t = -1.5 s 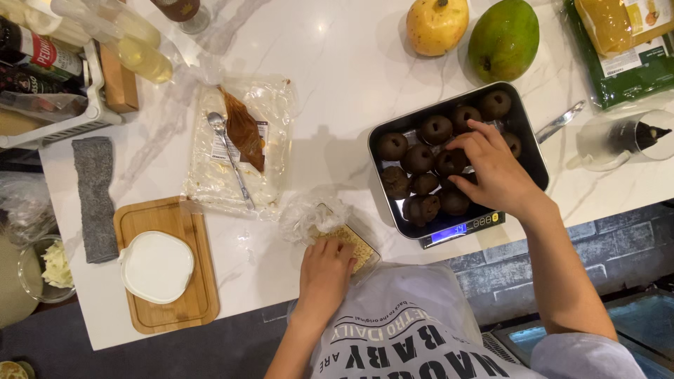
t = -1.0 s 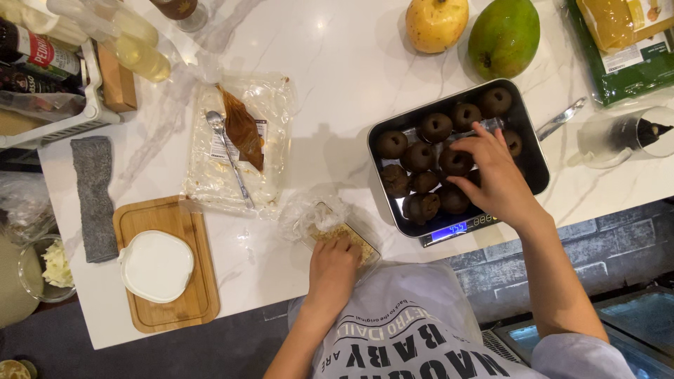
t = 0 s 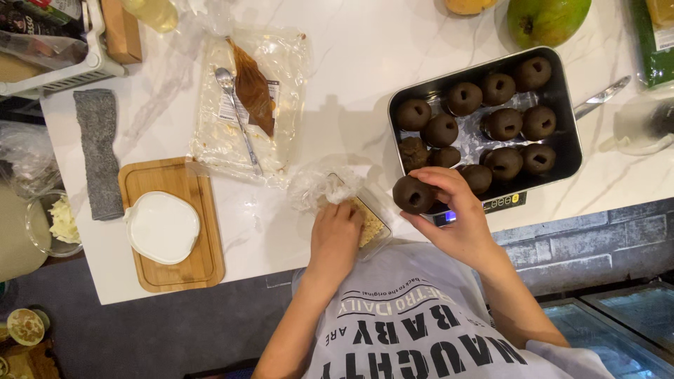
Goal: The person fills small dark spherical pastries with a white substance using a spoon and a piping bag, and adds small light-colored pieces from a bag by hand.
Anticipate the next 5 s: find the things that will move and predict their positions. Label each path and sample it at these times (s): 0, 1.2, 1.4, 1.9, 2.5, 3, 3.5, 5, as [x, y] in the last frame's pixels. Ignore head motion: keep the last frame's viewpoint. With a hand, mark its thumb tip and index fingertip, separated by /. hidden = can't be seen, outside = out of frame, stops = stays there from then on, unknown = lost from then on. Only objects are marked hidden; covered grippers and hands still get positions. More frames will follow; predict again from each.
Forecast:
dark round pastry: [414, 195] [387, 210] [388, 210] [389, 209] [385, 211] [470, 144] [472, 141] hidden
dark round pastry: [463, 98] [463, 98] [463, 98] [463, 98] [463, 98] [463, 98] [463, 98] [496, 119]
left hand: [358, 227]/[360, 217] [381, 224]/[372, 217] [377, 224]/[369, 212] [380, 228]/[370, 221] [384, 229]/[376, 225] [356, 232]/[355, 225] [361, 230]/[359, 220] [355, 225]/[356, 216]
right hand: [405, 215]/[421, 174] [384, 233]/[391, 195] [384, 232]/[394, 193] [384, 232]/[402, 194] [380, 233]/[395, 198] [458, 159]/[485, 124] [462, 160]/[481, 128] [474, 145]/[517, 99]

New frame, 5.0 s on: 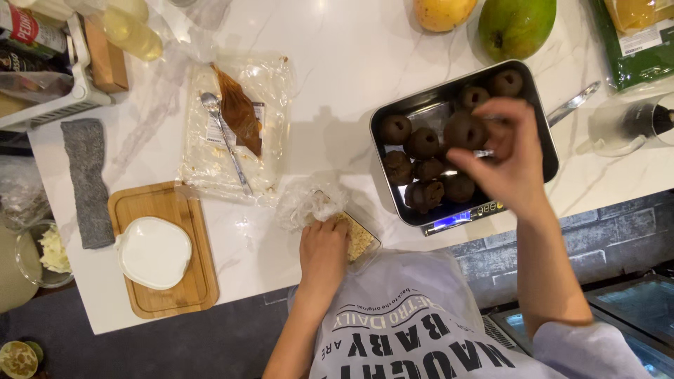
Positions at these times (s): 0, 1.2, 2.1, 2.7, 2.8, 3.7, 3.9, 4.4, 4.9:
long metal spoon: [226, 141] [226, 141] [226, 141] [226, 141] [226, 141] [185, 199] [264, 308] [327, 303] [342, 309]
dark round pastry: [464, 131] [377, 218] [395, 210] [432, 196] [449, 193] [391, 214] [391, 212] [393, 216] [399, 212]
left hand: [346, 236]/[346, 228] [375, 239]/[372, 222] [343, 236]/[339, 229] [315, 223]/[318, 206] [272, 202]/[279, 205] [182, 204]/[178, 203] [277, 295]/[260, 284] [344, 290]/[329, 288] [332, 320]/[321, 340]
right hand: [451, 154]/[486, 108] [376, 241]/[387, 194] [397, 235]/[394, 181] [424, 216]/[435, 176] [441, 211]/[458, 172] [376, 236]/[385, 195] [370, 226]/[392, 190] [370, 226]/[398, 198] [376, 228]/[405, 195]

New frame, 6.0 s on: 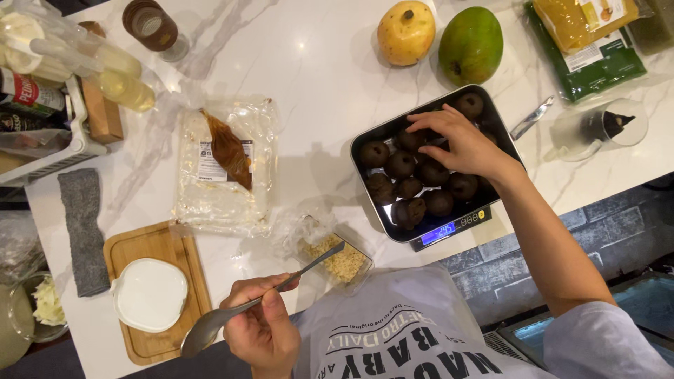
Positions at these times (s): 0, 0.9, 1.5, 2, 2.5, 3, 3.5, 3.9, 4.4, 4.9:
long metal spoon: [269, 294] [266, 252] [213, 181] [218, 176] stops
dark round pastry: [412, 136] [398, 132] stops
dark round pastry: [462, 185] [461, 179] [468, 182] [396, 232] [389, 234] [384, 237] [371, 246] stops
left hand: [271, 291]/[266, 284] [262, 248]/[266, 242] [209, 169]/[204, 170] [341, 277]/[348, 262] [350, 261]/[351, 257] [337, 255]/[338, 248] [362, 258]/[366, 241] [359, 260]/[362, 245] [361, 261]/[359, 246] [351, 266]/[360, 251]
right hand: [420, 152]/[410, 130] [466, 200]/[462, 165] [471, 207]/[472, 165] [405, 252]/[394, 215] [391, 256]/[388, 216] [388, 263]/[382, 221] [372, 274]/[363, 231] [373, 272]/[362, 230] [372, 274]/[360, 231] [376, 276]/[363, 230]

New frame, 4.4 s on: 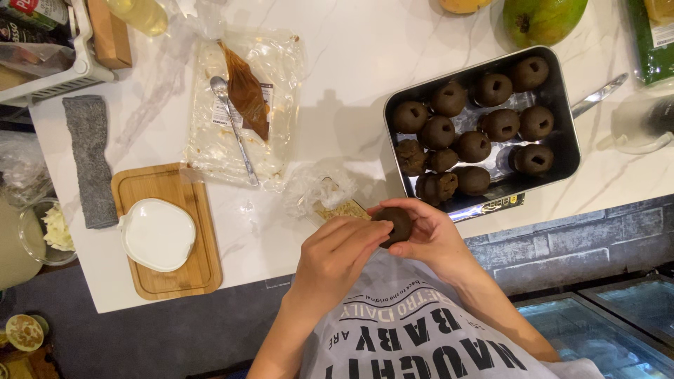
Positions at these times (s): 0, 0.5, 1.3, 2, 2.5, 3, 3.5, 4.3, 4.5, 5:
long metal spoon: [234, 130] [234, 130] [234, 130] [203, 139] [312, 290] [346, 298] [383, 302] [374, 312] [325, 318] [311, 292]
dark round pastry: [393, 226] [394, 227] [392, 228] [393, 224] [386, 227] [386, 229] [384, 226] [392, 233] [445, 213] [509, 172]
left hand: [382, 241]/[383, 226] [370, 245]/[383, 232] [231, 155]/[230, 145] [196, 130]/[196, 132] [335, 273]/[334, 274] [370, 281]/[361, 274] [383, 292]/[388, 280] [379, 299]/[378, 291] [300, 334]/[280, 319] [258, 311]/[253, 297]
right hand: [390, 254]/[382, 206] [392, 256]/[385, 205] [397, 257]/[386, 206] [392, 250]/[386, 200] [385, 253]/[381, 201] [387, 255]/[381, 202] [387, 254]/[380, 202] [392, 258]/[385, 204] [435, 242]/[440, 196] [495, 193]/[503, 154]

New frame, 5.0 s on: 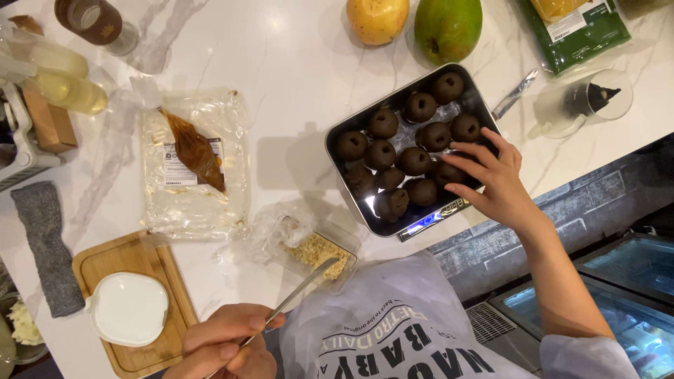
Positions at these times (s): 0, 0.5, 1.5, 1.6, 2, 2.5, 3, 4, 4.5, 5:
long metal spoon: [265, 321] [219, 301] [174, 187] [174, 195] [174, 195] [174, 195] [174, 195] [190, 186] [157, 255] [280, 314]
dark round pastry: [434, 136] [434, 138] [382, 204] [376, 213] [361, 232] [361, 232] [347, 245] stops
left hand: [236, 353]/[230, 341] [222, 310]/[213, 304] [196, 201]/[193, 198] [266, 234]/[261, 229] [326, 253]/[326, 243] [326, 256]/[322, 251] [347, 260]/[342, 244] [189, 185]/[185, 187] [154, 250]/[154, 254] [315, 296]/[305, 297]
right hand: [448, 191]/[445, 155] [442, 160]/[432, 130] [382, 228]/[372, 184] [375, 234]/[366, 186] [362, 256]/[353, 211] [361, 257]/[353, 213] [347, 267]/[335, 224] [347, 272]/[335, 223] [346, 266]/[336, 219] [344, 266]/[335, 220]

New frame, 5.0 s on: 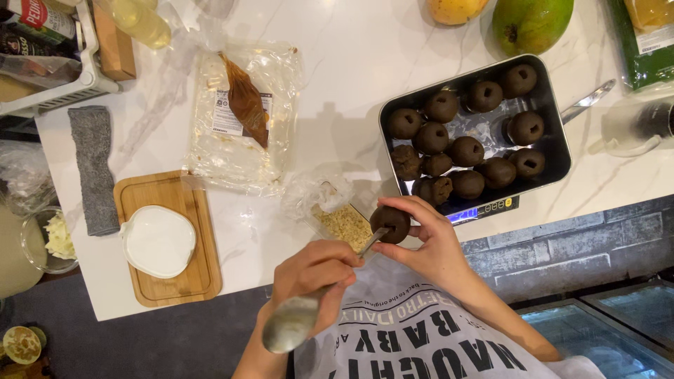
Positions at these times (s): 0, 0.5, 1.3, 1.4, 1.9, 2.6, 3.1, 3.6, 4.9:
long metal spoon: [332, 276] [370, 286] [191, 244] [194, 220] [207, 200] [191, 182] [224, 133] [236, 144] [236, 144]
dark round pastry: [390, 223] [387, 222] [490, 146] [504, 137] [491, 128] stops
dark round pastry: [518, 79] [518, 79] [518, 79] [518, 79] [518, 79] [537, 94] [433, 182] [387, 204] [375, 216]
left hand: [351, 270]/[344, 268] [380, 286]/[376, 275] [186, 240]/[185, 244] [195, 217]/[191, 218] [201, 198]/[198, 197] [185, 176]/[183, 175] [224, 123]/[222, 114] [338, 224]/[333, 217] [372, 227]/[369, 214]
right hand: [378, 249]/[378, 201] [378, 247]/[377, 199] [470, 163]/[488, 122] [481, 151]/[501, 116] [517, 124]/[528, 102] [514, 120]/[534, 78] [415, 204]/[421, 160] [385, 226]/[389, 184] [372, 239]/[370, 199]

